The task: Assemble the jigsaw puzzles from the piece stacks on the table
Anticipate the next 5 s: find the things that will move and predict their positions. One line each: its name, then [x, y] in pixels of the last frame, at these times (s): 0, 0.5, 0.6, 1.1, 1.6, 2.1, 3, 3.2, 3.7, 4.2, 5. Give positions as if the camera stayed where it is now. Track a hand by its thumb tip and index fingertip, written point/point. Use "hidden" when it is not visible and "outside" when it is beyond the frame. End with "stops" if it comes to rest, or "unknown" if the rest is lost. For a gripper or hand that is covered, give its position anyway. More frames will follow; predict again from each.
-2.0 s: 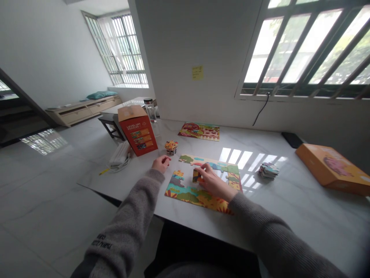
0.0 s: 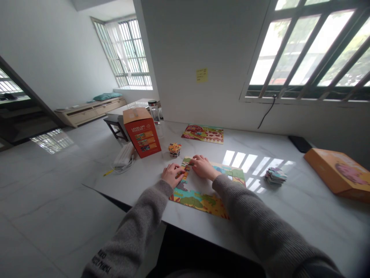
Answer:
left hand: [183, 174]/[184, 173] [183, 174]/[185, 171] [183, 175]/[185, 172] [183, 175]/[184, 168] [181, 174]/[185, 166] [182, 173]/[185, 168] [190, 190]/[188, 174] [190, 190]/[188, 174] [191, 186]/[187, 170] [191, 183]/[188, 167] [188, 179]/[189, 169]
right hand: [193, 167]/[190, 164] [194, 167]/[190, 164] [194, 167]/[190, 164] [195, 167]/[191, 165] [194, 167]/[191, 164] [194, 168]/[187, 164] [192, 169]/[187, 164] [192, 169]/[186, 164] [192, 169]/[187, 165] [191, 171]/[187, 165] [226, 181]/[224, 169]

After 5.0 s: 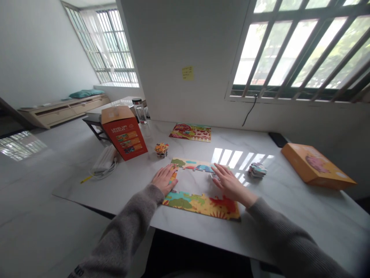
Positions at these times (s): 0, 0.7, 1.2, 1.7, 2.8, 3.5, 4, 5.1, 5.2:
partly assembled jungle jigsaw puzzle: [199, 188] [205, 187] [213, 188] stops
bunch of orange and yellow puzzle pieces: [162, 148] [162, 148] [162, 148] [162, 148] [164, 148] [180, 152] [208, 178] [148, 161] [149, 161]
left hand: [175, 179]/[177, 169] [185, 182]/[183, 168] [192, 180]/[190, 169] [187, 175]/[189, 170] [167, 153]/[166, 141] [182, 159]/[185, 140] [209, 184]/[219, 165] [146, 158]/[144, 159] [146, 157]/[145, 158]
right hand: [213, 179]/[211, 168] [224, 186]/[222, 174] [233, 187]/[230, 176] [234, 186]/[230, 176] [234, 186]/[231, 175] [235, 183]/[232, 173] [208, 175]/[206, 165] [179, 159]/[176, 158] [169, 155]/[168, 152]

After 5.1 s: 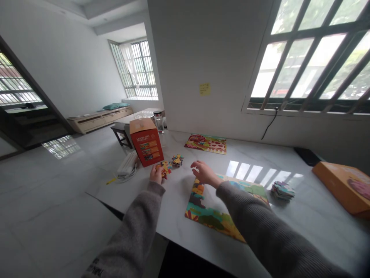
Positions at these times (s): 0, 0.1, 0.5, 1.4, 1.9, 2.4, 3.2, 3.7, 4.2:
bunch of orange and yellow puzzle pieces: [165, 169] [165, 169] [163, 168] [174, 170] [175, 171] [177, 172] [216, 175] [214, 176] [219, 180]
yellow and dark gray puzzle piece: hidden hidden hidden hidden hidden hidden [216, 203] [217, 198] [235, 188]
left hand: [163, 166]/[161, 166] [163, 165]/[162, 166] [162, 165]/[160, 165] [176, 174]/[172, 168] [173, 178]/[173, 170] [177, 178]/[177, 173] [217, 174]/[213, 172] [215, 173]/[211, 173] [219, 178]/[212, 176]
right hand: [194, 170]/[191, 168] [185, 165]/[183, 162] [174, 163]/[177, 157] [184, 163]/[181, 158] [181, 175]/[178, 171] [183, 176]/[180, 171] [224, 198]/[220, 187] [222, 199]/[226, 198] [236, 192]/[235, 175]

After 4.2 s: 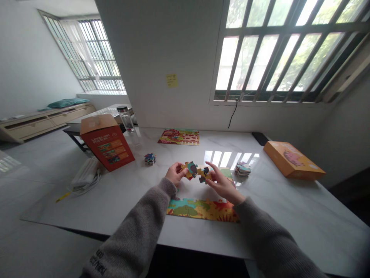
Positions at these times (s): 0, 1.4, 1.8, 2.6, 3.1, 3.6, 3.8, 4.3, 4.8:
bunch of orange and yellow puzzle pieces: [190, 171] [194, 173] [201, 177] [202, 180] [205, 189] stops
gray and teal elephant puzzle piece: [191, 169] [195, 171] [204, 172] [198, 173] [198, 172] [203, 178] [202, 181] [203, 180] [200, 178]
yellow and dark gray puzzle piece: [204, 175] [205, 189] [205, 189] hidden hidden hidden hidden hidden hidden
left hand: [190, 169]/[184, 168] [193, 170]/[188, 167] [199, 176]/[196, 175] [196, 184]/[193, 171] [199, 184]/[192, 173] [198, 186]/[197, 172] [200, 193]/[202, 174] [199, 188]/[197, 178] [196, 186]/[197, 171]
right hand: [205, 178]/[204, 164] [208, 177]/[206, 170] [204, 177]/[202, 167] [209, 177]/[205, 170] [209, 177]/[207, 170] [210, 173]/[206, 172] [208, 175]/[206, 171] [210, 173]/[210, 171] [206, 179]/[203, 172]

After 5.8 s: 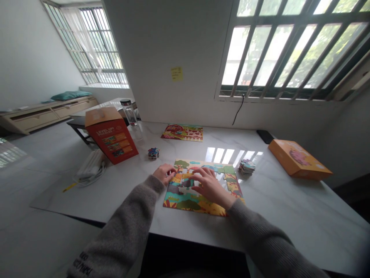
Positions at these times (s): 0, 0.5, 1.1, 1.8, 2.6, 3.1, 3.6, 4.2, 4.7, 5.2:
orange animal puzzle piece: hidden hidden hidden [208, 182] [207, 179] [194, 179] [194, 175] [192, 179] [193, 180] [188, 176]
left hand: [174, 174]/[176, 175] [172, 182]/[178, 185] [175, 184]/[180, 184] [179, 184]/[182, 181] [178, 176]/[181, 176] [191, 174]/[185, 180] [191, 172]/[186, 180] [191, 187]/[192, 169] [191, 187]/[192, 169] [172, 178]/[180, 176]
right hand: [192, 188]/[187, 180] [191, 192]/[186, 187] [193, 192]/[187, 189] [213, 179]/[210, 178] [212, 183]/[212, 180] [203, 187]/[197, 183] [196, 184]/[197, 174] [204, 188]/[196, 174] [200, 188]/[195, 180] [194, 183]/[189, 177]

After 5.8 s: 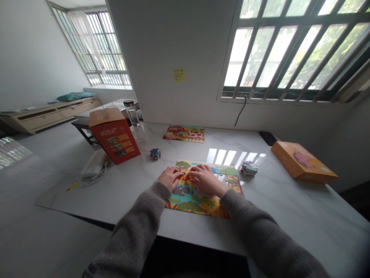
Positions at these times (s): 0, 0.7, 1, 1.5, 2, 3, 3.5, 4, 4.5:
bunch of orange and yellow puzzle pieces: [208, 185] [208, 185] [210, 185] [211, 184] [211, 184] [212, 180] [208, 178] [207, 179] [214, 180]
yellow spotted puzzle piece: hidden hidden hidden hidden hidden hidden hidden [200, 178] [184, 172]
left hand: [177, 178]/[184, 174] [181, 182]/[187, 177] [181, 181]/[186, 177] [181, 181]/[185, 177] [181, 180]/[185, 177] [184, 178]/[188, 174] [203, 174]/[202, 173] [200, 174]/[196, 177] [181, 168]/[180, 170]
right hand: [192, 179]/[187, 176] [208, 173]/[204, 171] [213, 189]/[210, 184] [214, 187]/[213, 181] [211, 190]/[212, 184] [211, 187]/[207, 173] [204, 183]/[203, 167] [202, 186]/[204, 165] [209, 183]/[208, 170]

